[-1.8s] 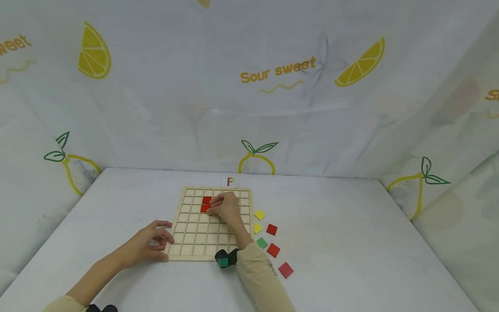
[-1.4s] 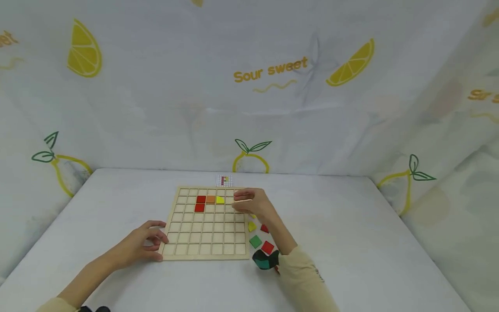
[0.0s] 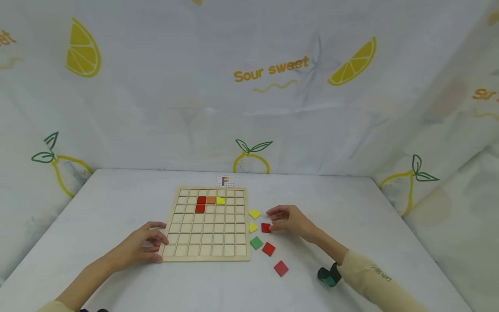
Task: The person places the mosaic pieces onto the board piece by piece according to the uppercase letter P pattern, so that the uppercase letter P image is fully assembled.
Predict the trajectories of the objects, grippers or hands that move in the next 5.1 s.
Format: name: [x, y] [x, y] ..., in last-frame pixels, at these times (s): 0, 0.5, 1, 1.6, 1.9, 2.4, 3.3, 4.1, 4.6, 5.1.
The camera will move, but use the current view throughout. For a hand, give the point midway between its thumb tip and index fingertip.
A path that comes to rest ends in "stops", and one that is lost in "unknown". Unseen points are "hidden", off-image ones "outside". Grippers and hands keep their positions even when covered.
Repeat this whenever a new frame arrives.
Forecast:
red square tile: [266, 228] [265, 227] [268, 224] [279, 220] [274, 220] [254, 219] [221, 214] [206, 215] [201, 217] [200, 217]
right hand: [274, 221] [274, 227] [276, 225] [287, 221] [281, 220] [262, 219] [229, 214] [213, 215] [210, 217] [210, 218]

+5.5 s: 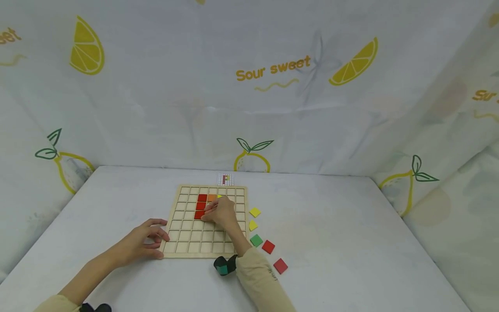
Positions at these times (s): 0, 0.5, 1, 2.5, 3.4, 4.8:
red square tile: [281, 266] [281, 266] [281, 266] [281, 266] [277, 269] [288, 253]
right hand: [209, 216] [209, 217] [217, 212] [288, 245] [284, 270] [296, 254]

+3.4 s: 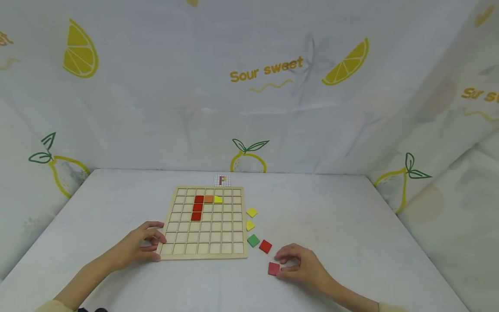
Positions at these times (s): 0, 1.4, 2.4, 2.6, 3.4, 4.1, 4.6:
red square tile: [274, 269] [285, 252] [263, 226] [256, 224] [225, 218] [203, 223] [197, 225]
right hand: [280, 269] [293, 253] [271, 227] [264, 224] [232, 218] [210, 224] [205, 227]

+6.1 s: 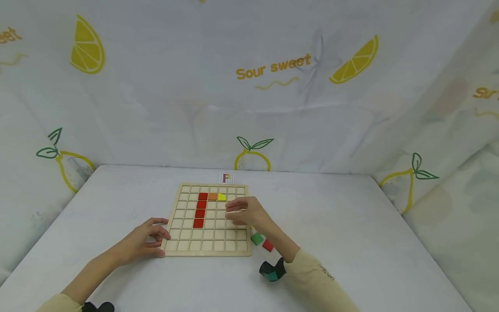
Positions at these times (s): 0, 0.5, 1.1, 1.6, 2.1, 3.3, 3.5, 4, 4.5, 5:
red square tile: [268, 245] [268, 245] [268, 245] [268, 245] [267, 247] [274, 245] [276, 245] [282, 242] [278, 236] [264, 234]
right hand: [232, 212] [269, 213] [275, 228] [276, 234] [276, 246] [282, 245] [284, 246] [290, 244] [286, 237] [271, 235]

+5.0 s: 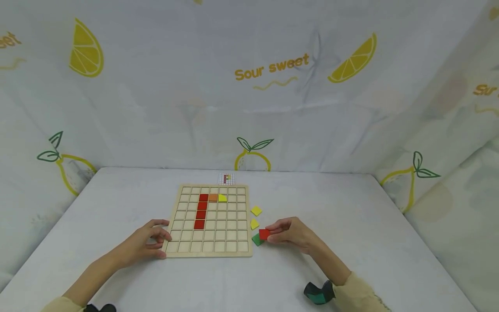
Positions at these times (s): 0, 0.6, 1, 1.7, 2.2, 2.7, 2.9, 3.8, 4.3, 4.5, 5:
red square tile: [264, 234] [241, 235] [224, 233] [206, 233] [203, 235] [200, 235] stops
right hand: [272, 235] [249, 236] [232, 234] [213, 234] [211, 236] [210, 236] [209, 236] [208, 238] [224, 230] [243, 226] [269, 228]

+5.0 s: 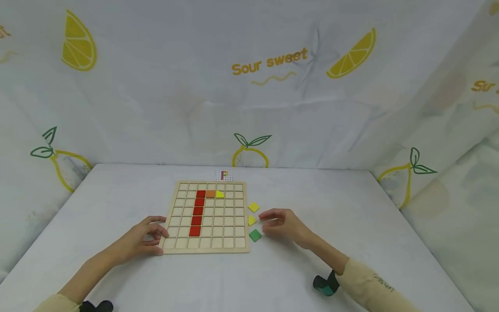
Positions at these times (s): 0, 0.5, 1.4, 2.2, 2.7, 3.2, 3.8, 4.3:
green square tile: [255, 235] [255, 235] [255, 238] [259, 227] [263, 224] [259, 216] [243, 212] [229, 209]
right hand: [267, 224] [266, 231] [263, 240] [269, 229] [272, 224] [270, 218] [253, 213] [238, 210]

